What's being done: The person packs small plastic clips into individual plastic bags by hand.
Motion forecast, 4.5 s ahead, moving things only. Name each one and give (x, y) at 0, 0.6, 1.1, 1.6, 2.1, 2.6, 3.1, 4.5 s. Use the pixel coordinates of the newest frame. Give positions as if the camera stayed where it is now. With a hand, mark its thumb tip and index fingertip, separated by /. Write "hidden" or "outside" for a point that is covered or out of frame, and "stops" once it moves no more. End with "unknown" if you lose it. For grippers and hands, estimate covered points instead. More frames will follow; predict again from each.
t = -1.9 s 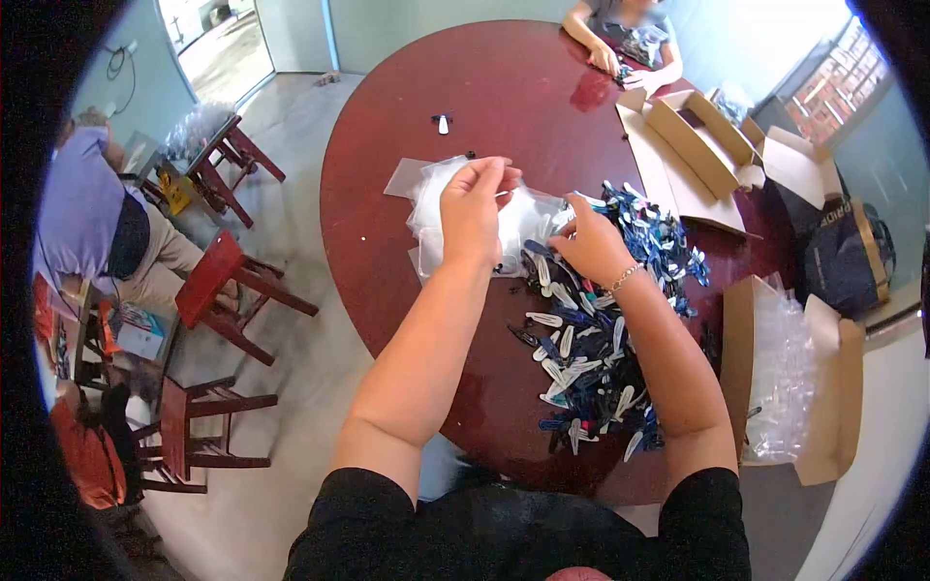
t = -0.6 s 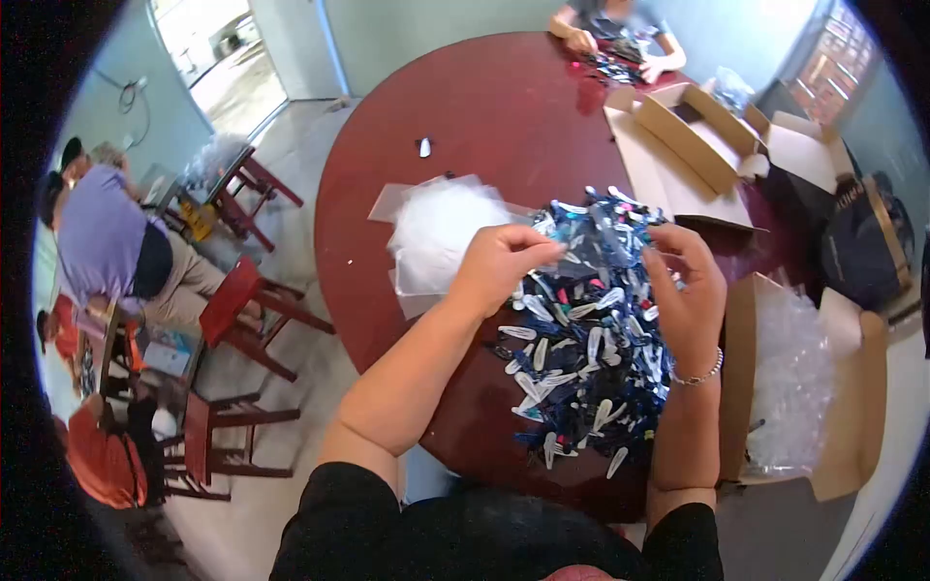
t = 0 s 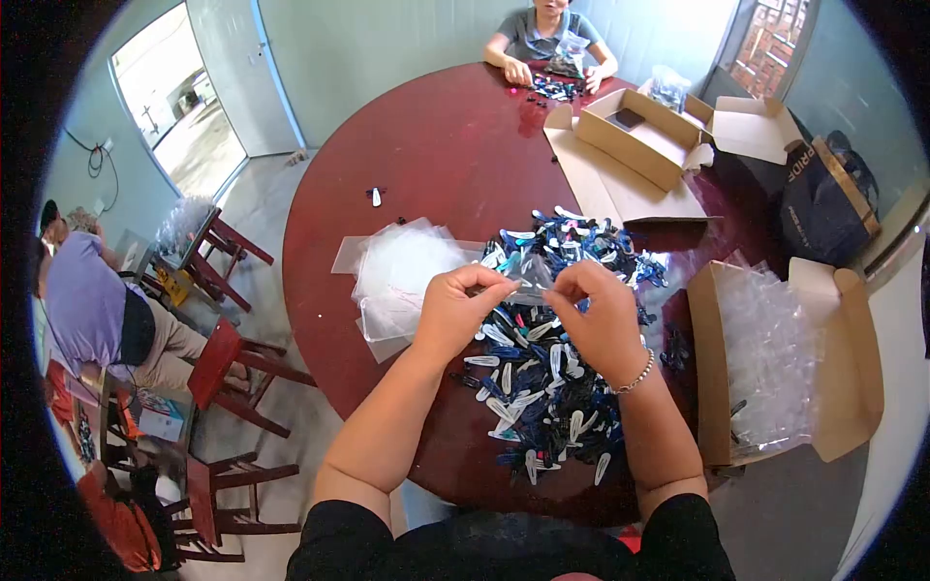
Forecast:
clear plastic bag: (529, 279) (537, 289) (526, 293) (512, 297) (508, 319) (511, 312) (498, 272) (506, 285)
left hand: (510, 287)/(508, 290) (522, 302)/(526, 293) (513, 305)/(519, 295) (500, 310)/(503, 291) (514, 338)/(536, 279) (513, 325)/(518, 299) (499, 291)/(489, 275) (506, 300)/(497, 283)
right hand: (548, 295)/(562, 291) (548, 299)/(547, 288) (550, 308)/(536, 294) (544, 321)/(522, 309) (534, 357)/(523, 344) (551, 356)/(534, 341) (621, 233)/(628, 229) (552, 446)/(568, 386)

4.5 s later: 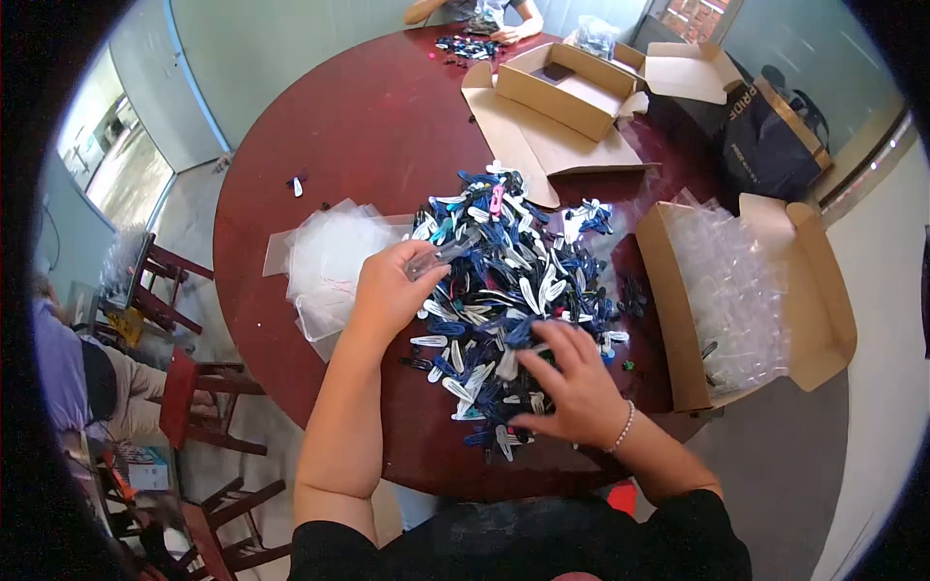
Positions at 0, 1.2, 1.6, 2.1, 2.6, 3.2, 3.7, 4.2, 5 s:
clear plastic bag: (440, 256) (448, 260) (453, 271) (456, 274) (458, 273) (456, 272) (468, 272) (466, 272) (435, 266)
left hand: (443, 273)/(431, 255) (450, 278)/(440, 260) (457, 285)/(452, 264) (458, 286)/(454, 263) (458, 286)/(454, 264) (459, 284)/(454, 263) (456, 287)/(452, 264) (454, 281)/(451, 255) (425, 246)/(455, 244)
right hand: (520, 418)/(524, 353) (551, 364)/(536, 306) (596, 312)/(593, 289) (576, 319)/(574, 293) (598, 290)/(595, 289) (639, 263)/(609, 263) (626, 271)/(604, 262) (598, 299)/(595, 272) (608, 280)/(598, 279)

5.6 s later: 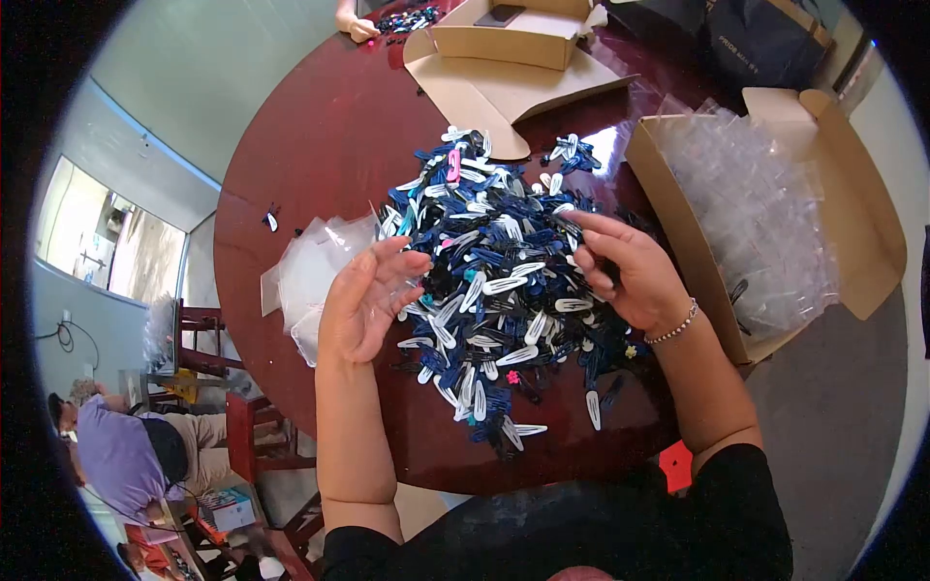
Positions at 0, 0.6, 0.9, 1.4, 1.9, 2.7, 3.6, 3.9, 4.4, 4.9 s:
clear plastic bag: (385, 273) (386, 271) (381, 265) (395, 257) (440, 267) (436, 274) (423, 272) (396, 246) (387, 261) (385, 266)
dark hair clip: (606, 266) (604, 262) (603, 260) (601, 257) (572, 251) (447, 254) hidden hidden hidden hidden
blue hair clip: hidden hidden (553, 234) (579, 231) (584, 250) (446, 262) (423, 276) (423, 279) (423, 283) (420, 296)
left hand: (364, 256)/(400, 243) (371, 257)/(406, 244) (380, 260)/(406, 243) (405, 267)/(418, 249) (435, 282)/(412, 236) (447, 290)/(418, 244) (438, 274)/(409, 237) (411, 272)/(411, 237) (396, 285)/(417, 245) (364, 273)/(425, 242)
right hand: (589, 232)/(563, 219) (547, 239)/(546, 228) (561, 238)/(564, 230) (583, 228)/(580, 226) (593, 204)/(551, 213) (468, 206)/(447, 183) (441, 270)/(425, 229) (455, 254)/(437, 211) (475, 233)/(441, 247) (465, 246)/(435, 266)

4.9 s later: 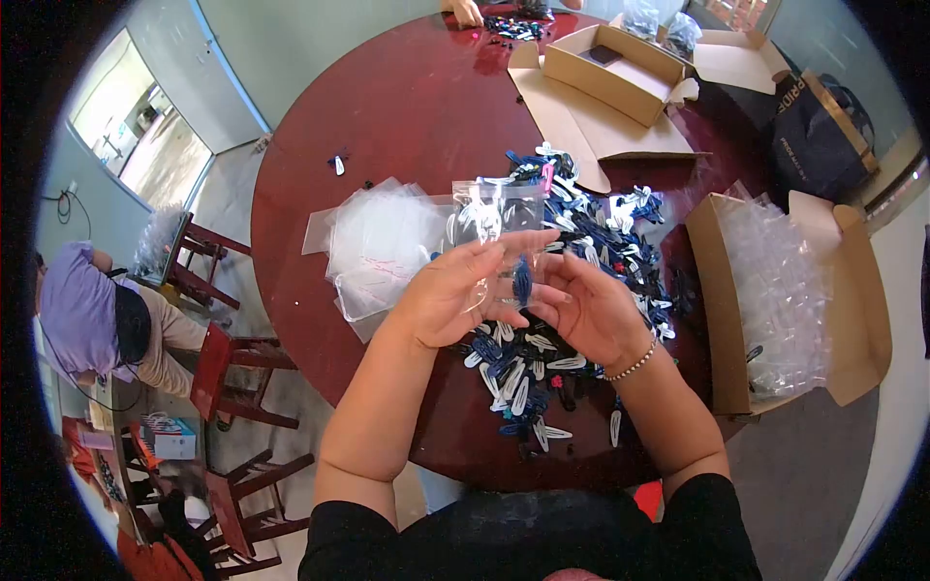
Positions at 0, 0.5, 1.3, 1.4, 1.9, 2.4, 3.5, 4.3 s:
clear plastic bag: (497, 244) (489, 228) (498, 231) (498, 230) (507, 232) (484, 219) (464, 223) (525, 251)
blue hair clip: (522, 282) hidden hidden hidden hidden hidden (486, 241) (499, 253)
black hair clip with teal decoration: hidden hidden hidden hidden hidden (532, 280) (611, 233) (605, 253)
left hand: (495, 242)/(540, 236) (506, 254)/(500, 206) (511, 249)/(511, 227) (512, 248)/(512, 226) (513, 253)/(511, 230) (493, 235)/(489, 217) (460, 216)/(498, 210) (508, 258)/(500, 218)
right hand: (570, 251)/(539, 259) (582, 269)/(578, 259) (543, 279)/(538, 270) (533, 287)/(534, 275) (584, 257)/(588, 248) (529, 289)/(530, 277) (621, 225)/(605, 224) (602, 222)/(588, 235)

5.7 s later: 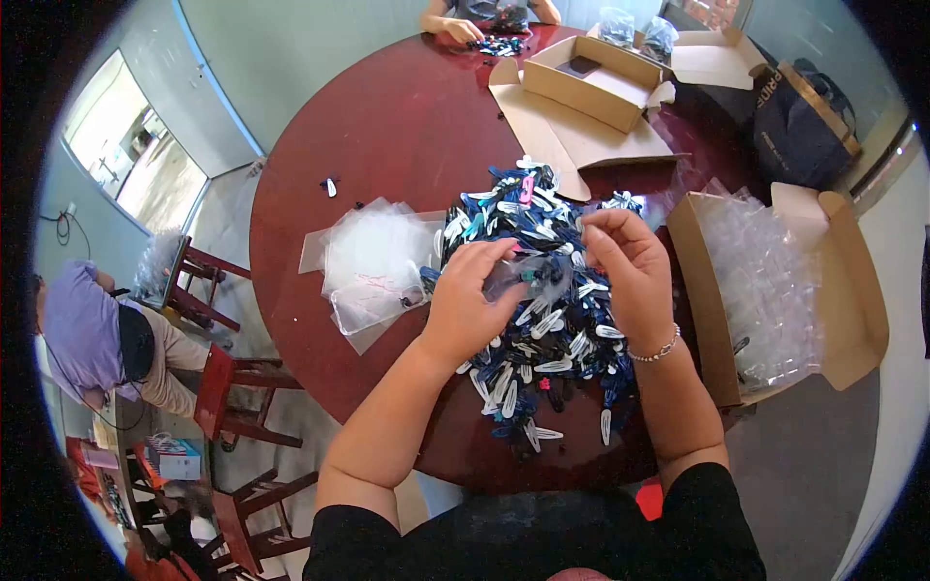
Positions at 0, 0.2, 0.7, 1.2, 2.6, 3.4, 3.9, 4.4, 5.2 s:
clear plastic bag: (535, 276) (507, 245) (539, 262) (750, 305) (743, 349) (739, 355) (754, 360) stops
clear plastic bag: hidden hidden hidden hidden hidden hidden (786, 272) (459, 219) (473, 211)
blue hair clip: hidden hidden hidden (747, 307) hidden hidden (751, 369) stops
black hair clip with teal decoration: (529, 277) (530, 280) (532, 287) (740, 296) hidden hidden hidden hidden hidden
left hand: (517, 291)/(517, 245) (512, 279)/(500, 222) (523, 307)/(537, 266) (522, 294)/(533, 264) (532, 311)/(533, 303) (532, 310)/(531, 301) (536, 314)/(535, 303) (555, 372)/(515, 363) (514, 261)/(499, 237)
right hand: (589, 232)/(582, 223) (574, 254)/(573, 228) (560, 275)/(566, 270) (768, 289)/(771, 296) (747, 358)/(737, 321) (724, 371)/(712, 338) (799, 277)/(801, 264) (487, 253)/(478, 216) (498, 186)/(497, 186)

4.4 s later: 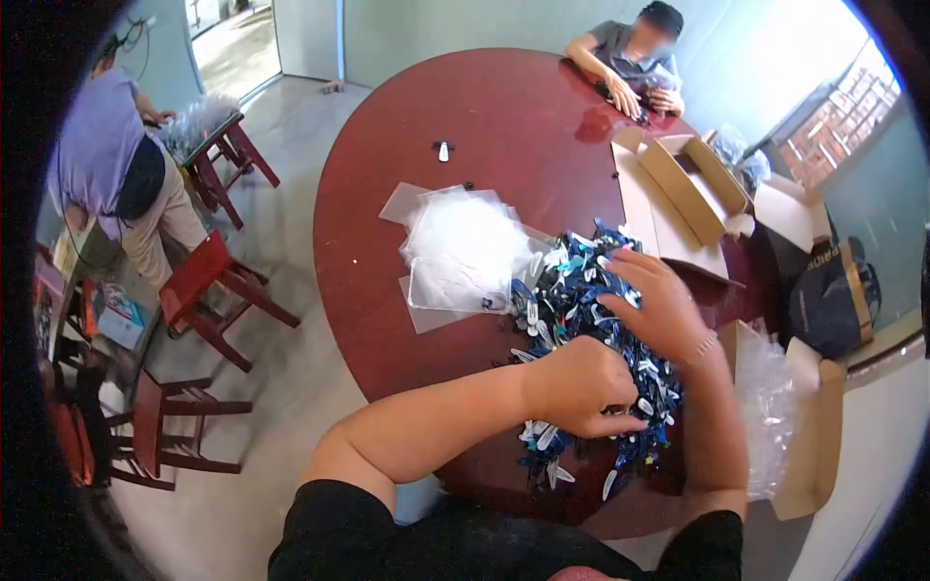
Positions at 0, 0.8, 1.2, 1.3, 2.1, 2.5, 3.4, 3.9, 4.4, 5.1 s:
clear plastic bag: (596, 261) (604, 260) (590, 283) (599, 273) (622, 343) (629, 341) (604, 343) (610, 335) (604, 322) (593, 305)
left hand: (632, 426)/(601, 408) (627, 321)/(608, 291) (606, 285)/(616, 287) (598, 284)/(610, 292) (616, 351)/(615, 345) (599, 343)/(613, 330) (588, 346)/(631, 308) (592, 346)/(621, 319) (589, 320)/(603, 291) (584, 314)/(591, 284)
right hand: (607, 303)/(612, 268) (635, 251)/(633, 250) (608, 339)/(612, 327) (630, 330)/(648, 307) (629, 354)/(638, 344) (650, 355)/(650, 348) (593, 396)/(584, 343) (596, 378)/(586, 338) (642, 367)/(645, 335) (615, 379)/(607, 361)

